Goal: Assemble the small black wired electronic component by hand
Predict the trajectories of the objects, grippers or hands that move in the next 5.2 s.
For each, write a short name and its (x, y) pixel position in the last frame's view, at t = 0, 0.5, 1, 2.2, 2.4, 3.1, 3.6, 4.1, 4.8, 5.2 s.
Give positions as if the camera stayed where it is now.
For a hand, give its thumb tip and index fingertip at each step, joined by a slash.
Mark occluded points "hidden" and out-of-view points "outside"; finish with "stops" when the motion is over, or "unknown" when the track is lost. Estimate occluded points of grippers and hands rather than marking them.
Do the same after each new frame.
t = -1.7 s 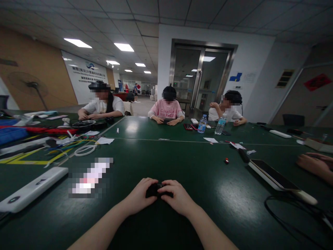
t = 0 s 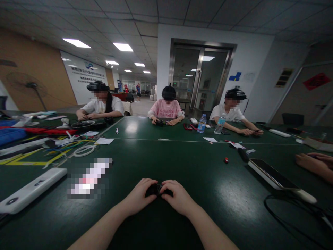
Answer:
tiny black and silver component: hidden hidden hidden hidden (161, 190) (169, 184) (177, 179) (182, 173) (177, 180) (166, 188)
right hand: (164, 197)/(160, 195) (164, 196)/(160, 193) (164, 197)/(161, 194) (161, 197)/(159, 190) (161, 196)/(159, 189) (171, 188)/(168, 179) (177, 183)/(175, 175) (182, 176)/(179, 171) (177, 184)/(175, 178) (168, 194)/(166, 188)

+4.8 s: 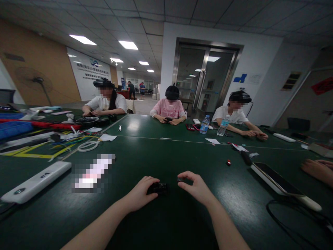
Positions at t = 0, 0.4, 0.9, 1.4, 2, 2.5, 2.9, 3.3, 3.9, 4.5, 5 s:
tiny black and silver component: (179, 180) (168, 187) (161, 190) hidden hidden hidden hidden hidden hidden hidden hidden
left hand: (156, 195)/(161, 183) (156, 195)/(161, 183) (157, 196)/(162, 183) (156, 195)/(161, 182) (156, 193)/(161, 182) (156, 195)/(161, 182) (156, 196)/(161, 182) (156, 194)/(161, 182) (155, 195)/(160, 181) (153, 211)/(161, 199) unknown
right hand: (179, 184)/(177, 178) (169, 193)/(167, 187) (161, 196)/(159, 189) (161, 196)/(159, 189) (165, 195)/(160, 184) (165, 195)/(161, 187) stops

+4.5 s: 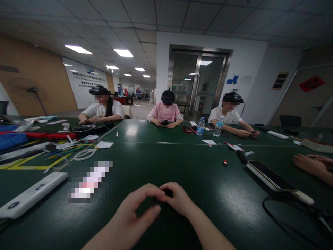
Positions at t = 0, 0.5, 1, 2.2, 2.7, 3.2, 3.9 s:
tiny black and silver component: hidden hidden hidden (160, 192) (161, 191) (168, 185) (177, 179)
right hand: (163, 198)/(160, 189) (164, 198)/(161, 189) (164, 199)/(160, 191) (160, 198)/(159, 192) (161, 195)/(160, 190) (169, 189)/(167, 181) (178, 182)/(176, 176)

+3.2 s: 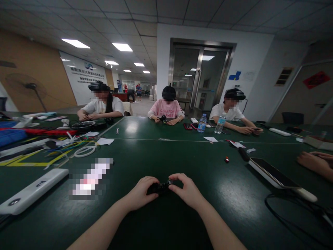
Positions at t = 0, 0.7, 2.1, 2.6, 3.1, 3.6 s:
tiny black and silver component: (170, 183) (180, 177) (171, 186) (161, 191) stops
right hand: (171, 187)/(169, 178) (180, 180)/(178, 173) (172, 190)/(171, 185) (162, 195)/(160, 189) stops

